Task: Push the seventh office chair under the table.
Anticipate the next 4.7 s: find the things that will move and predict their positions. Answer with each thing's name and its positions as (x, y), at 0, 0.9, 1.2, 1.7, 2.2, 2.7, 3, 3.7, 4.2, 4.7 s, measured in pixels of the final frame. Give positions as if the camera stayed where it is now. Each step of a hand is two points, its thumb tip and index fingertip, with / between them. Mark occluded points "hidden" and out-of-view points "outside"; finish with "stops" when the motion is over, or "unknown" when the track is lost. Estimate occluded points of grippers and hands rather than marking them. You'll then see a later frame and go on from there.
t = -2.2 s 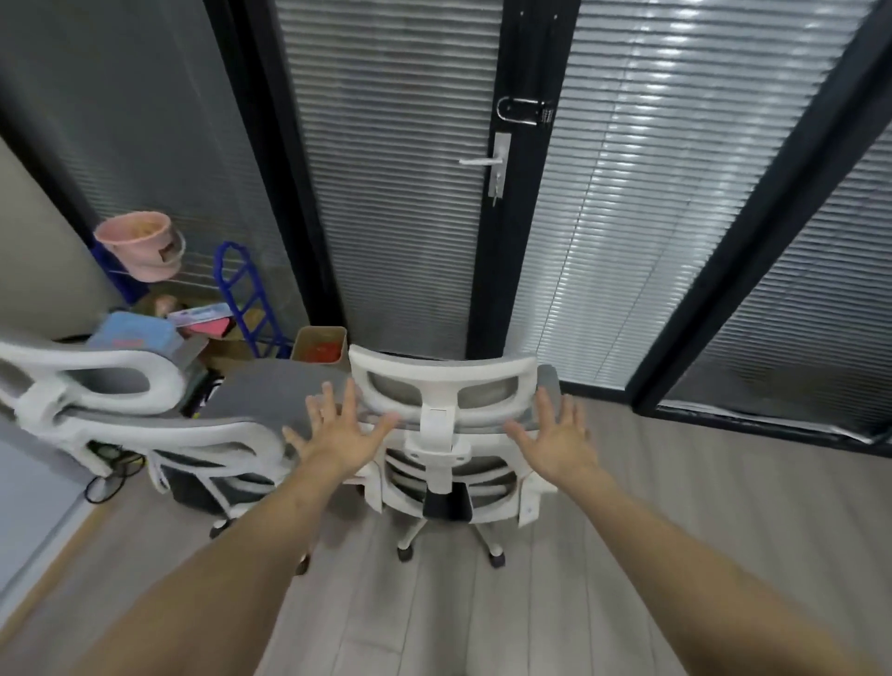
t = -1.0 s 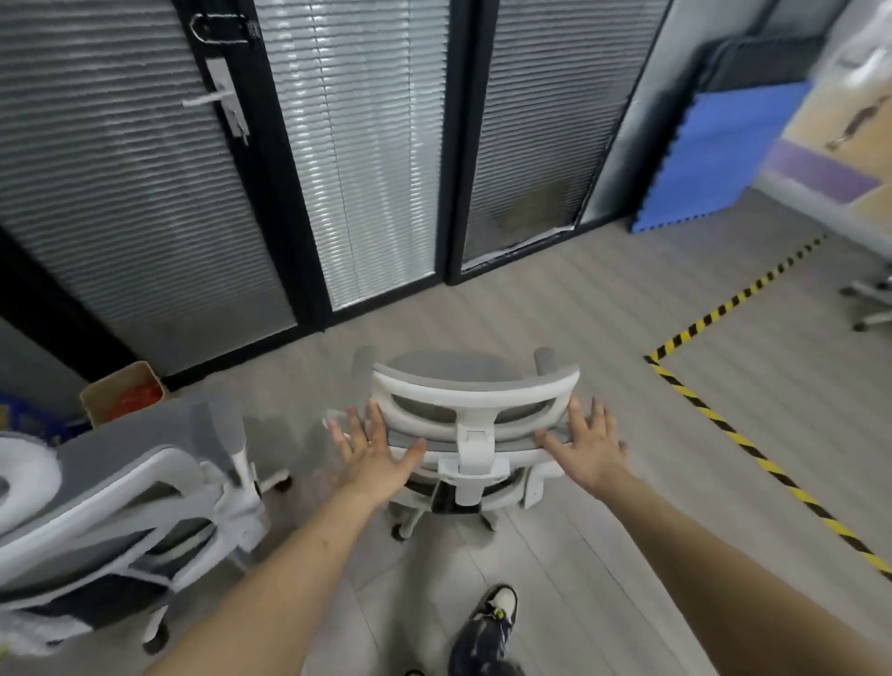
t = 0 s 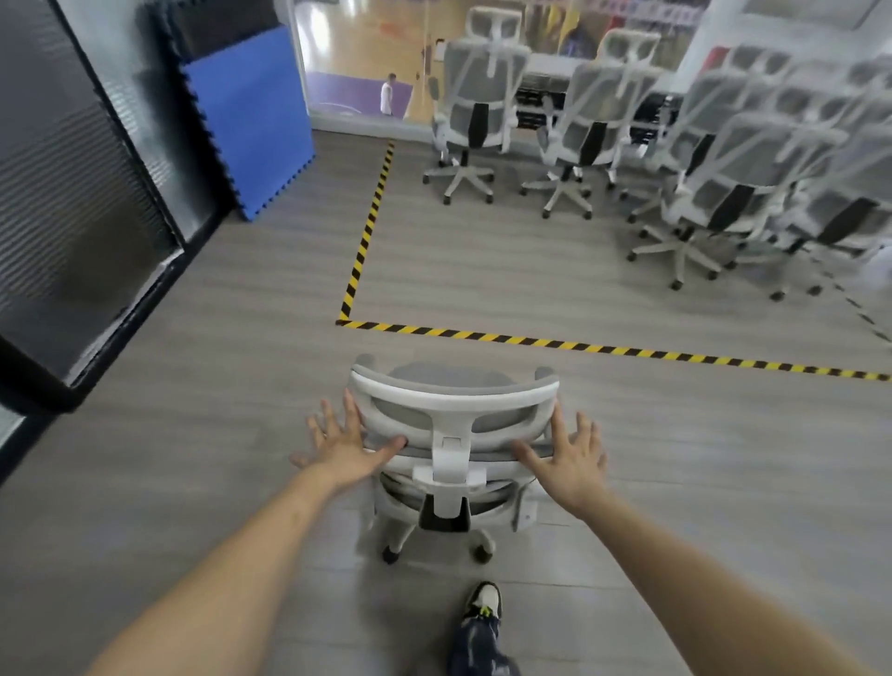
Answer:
white mesh office chair: (449, 457) (558, 261) (566, 220) (595, 176) (615, 143) (616, 118) (619, 110) (578, 203) stops
left hand: (409, 435)/(343, 389) (538, 239)/(494, 218) (548, 202)/(512, 185) (581, 154)/(545, 148) (603, 122)/(565, 128) (605, 105)/(580, 97) (609, 96)/(588, 87) (605, 110)/(595, 113) (551, 131)/(534, 133) (486, 266)/(465, 286)
right hand: (515, 436)/(559, 398) (600, 247)/(626, 236) (606, 211)/(632, 206) (628, 164)/(649, 164) (643, 132)/(658, 131) (645, 106)/(659, 112) (645, 103)/(662, 106) (648, 119)/(651, 119) (569, 127)/(560, 128) (474, 237)/(448, 239)

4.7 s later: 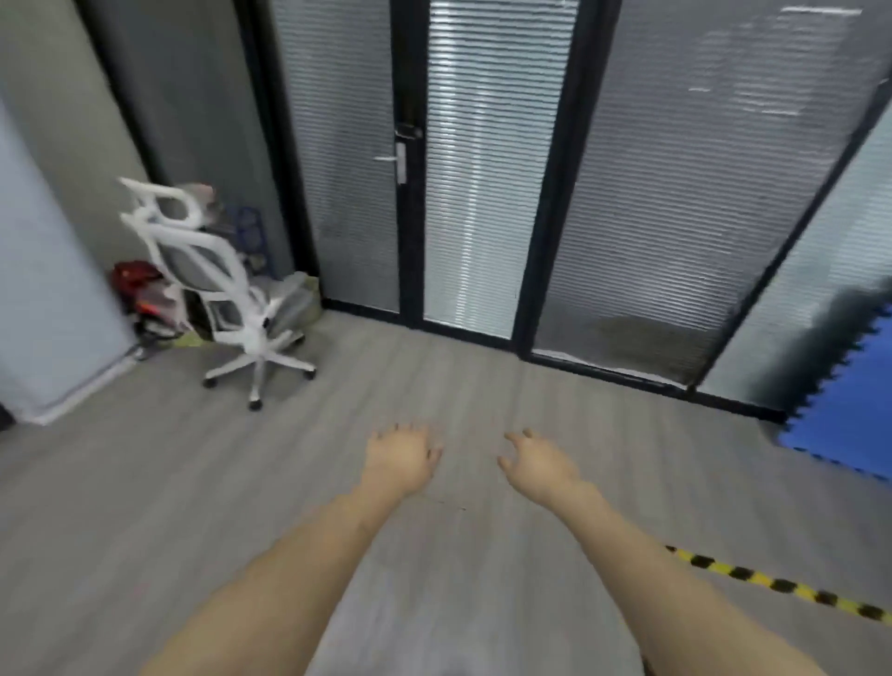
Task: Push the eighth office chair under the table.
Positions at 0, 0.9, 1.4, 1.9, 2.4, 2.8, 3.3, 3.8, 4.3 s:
white mesh office chair: (226, 290) (226, 290) (210, 282) (220, 291) (225, 299) (226, 306) (253, 330) (266, 374) (289, 406)
left hand: (439, 448)/(425, 433) (141, 267)/(133, 270) (129, 232)/(128, 226) (118, 217)/(129, 209) (120, 223)/(135, 214) (117, 230)/(133, 222) (143, 243)/(165, 236) (189, 260)/(219, 246) (216, 274)/(272, 271)
right hand: (499, 455)/(509, 439) (202, 260)/(209, 258) (170, 233)/(183, 226) (156, 232)/(174, 218) (155, 238)/(173, 225) (146, 243)/(165, 231) (157, 262)/(181, 254) (181, 286)/(209, 309) (194, 318)/(211, 354)

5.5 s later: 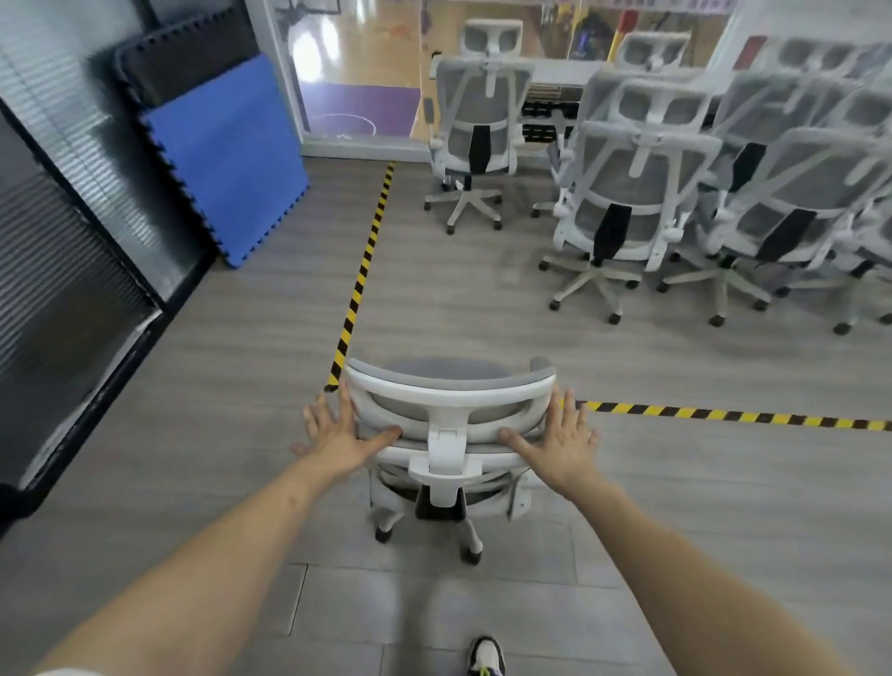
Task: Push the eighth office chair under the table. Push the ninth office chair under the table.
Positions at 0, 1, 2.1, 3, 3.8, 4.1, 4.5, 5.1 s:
white mesh office chair: (446, 453) (474, 209) (472, 126) (472, 270) stops
left hand: (405, 429)/(341, 374) (450, 184)/(413, 165) (452, 108)/(428, 97) (441, 45)/(441, 47) (473, 40)/(468, 43) (472, 48)/(468, 45) (468, 62)/(465, 55) (473, 62)/(469, 56)
right hand: (503, 425)/(557, 385) (508, 195)/(542, 187) (496, 112)/(522, 110) (521, 65)/(523, 71) (510, 50)/(511, 53) (502, 58)/(505, 51) (506, 73)/(505, 57) (511, 73)/(508, 58)

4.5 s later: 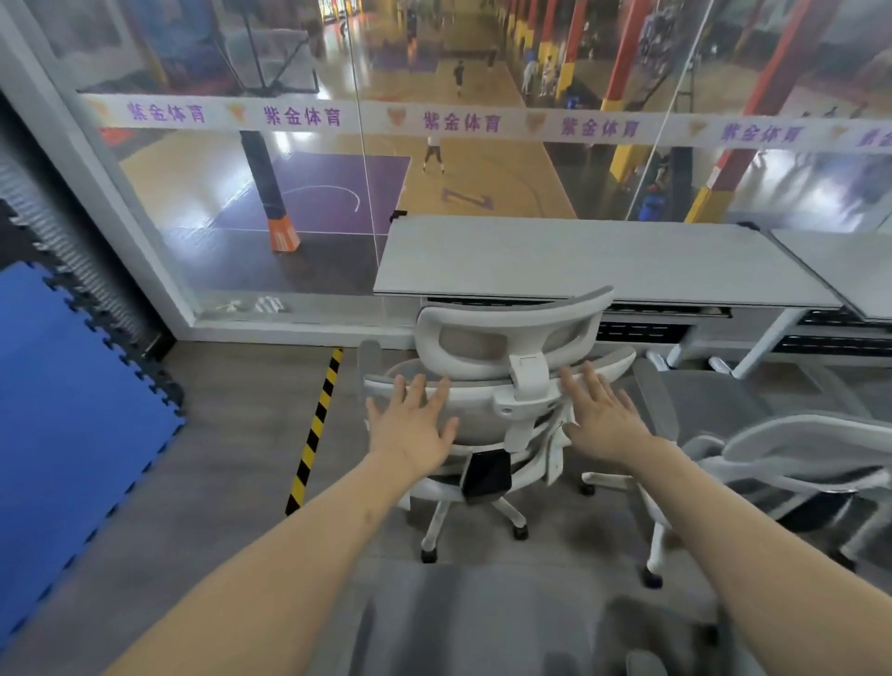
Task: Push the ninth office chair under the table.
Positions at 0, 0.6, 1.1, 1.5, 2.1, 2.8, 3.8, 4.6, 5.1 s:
white mesh office chair: (474, 624) (474, 624) (474, 624) (474, 624) (474, 624) (474, 624) (474, 624) (474, 624) outside
white mesh office chair: (491, 418) (494, 436) (478, 419) (465, 411) (457, 419) (444, 408) stops
left hand: (454, 416)/(444, 376) (471, 447)/(455, 401) (462, 428)/(441, 379) (426, 414)/(414, 367) (401, 415)/(397, 370) (383, 397)/(381, 355) (372, 432)/(367, 402) unknown
right hand: (570, 426)/(564, 368) (592, 445)/(578, 388) (561, 422)/(552, 366) (526, 400)/(524, 360) (509, 419)/(513, 373) (484, 403)/(491, 362) (504, 444)/(504, 429) unknown

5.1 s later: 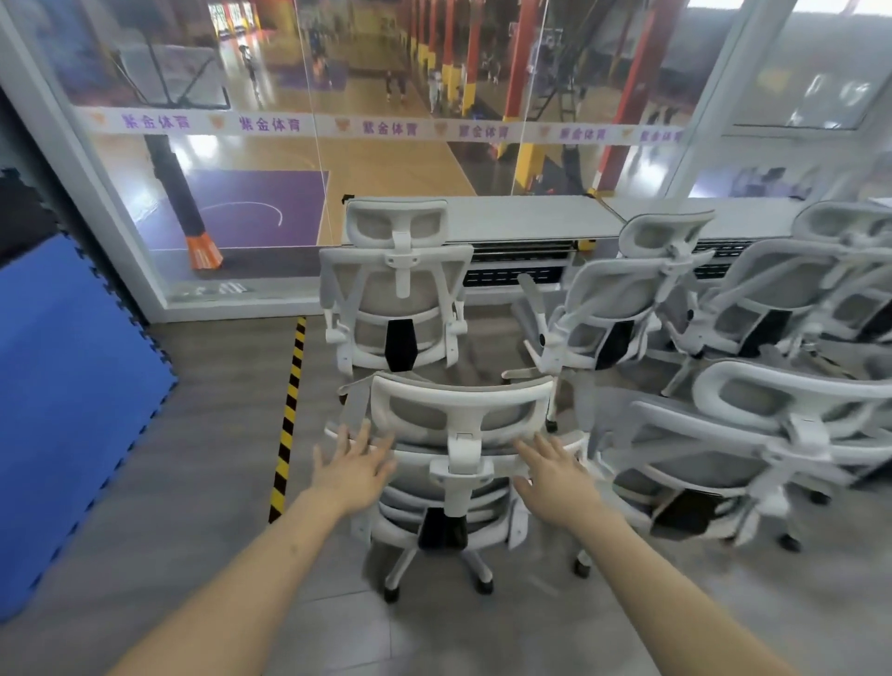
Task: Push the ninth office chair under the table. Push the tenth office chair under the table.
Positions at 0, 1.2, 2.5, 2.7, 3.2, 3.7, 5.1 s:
white mesh office chair: (454, 467) outside outside outside outside outside (275, 553)
left hand: (391, 459)/(390, 429) outside outside/(325, 673) outside/(327, 666) outside/(354, 670) outside/(358, 668) (862, 472)/(814, 430)
right hand: (515, 473)/(515, 435) outside/(549, 650) outside/(487, 636) outside/(490, 642) outside/(514, 635) outside/(516, 634) outside

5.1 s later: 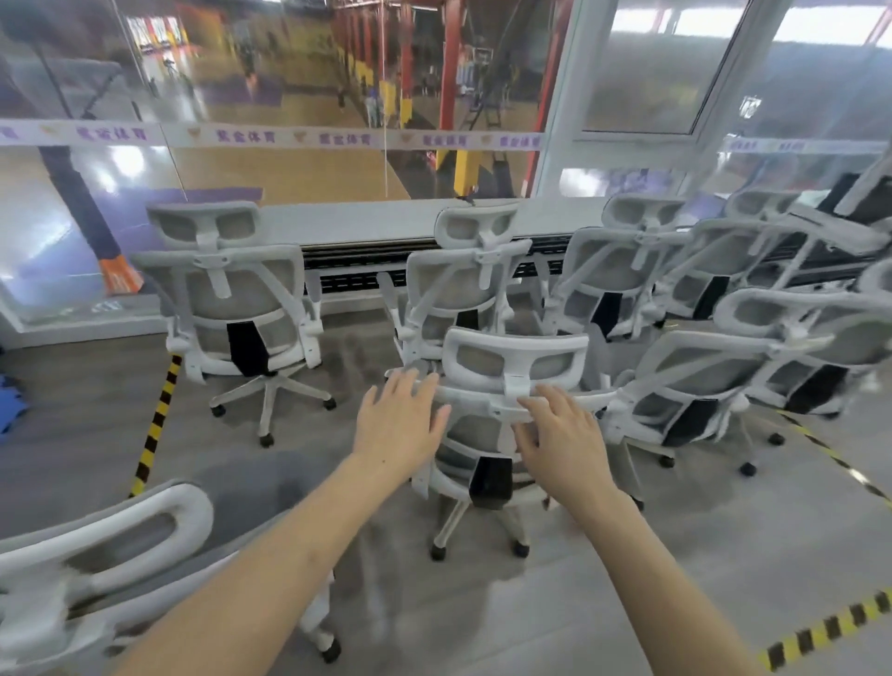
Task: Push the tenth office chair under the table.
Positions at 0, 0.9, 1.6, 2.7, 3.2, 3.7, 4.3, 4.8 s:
white mesh office chair: (463, 286) (463, 286) (466, 292) (444, 302) (438, 294) (429, 288) (438, 288) (436, 286)
left hand: (444, 404)/(431, 374) (476, 266)/(464, 257) (460, 253)/(451, 242) (443, 267)/(430, 256) (433, 258)/(420, 244) (419, 256)/(411, 241) (433, 252)/(419, 242) (433, 252)/(418, 242)
right hand: (520, 425)/(524, 404) (521, 273)/(521, 265) (504, 258)/(501, 238) (488, 264)/(481, 246) (476, 250)/(471, 239) (466, 247)/(464, 239) (471, 249)/(470, 238) (472, 250)/(471, 238)

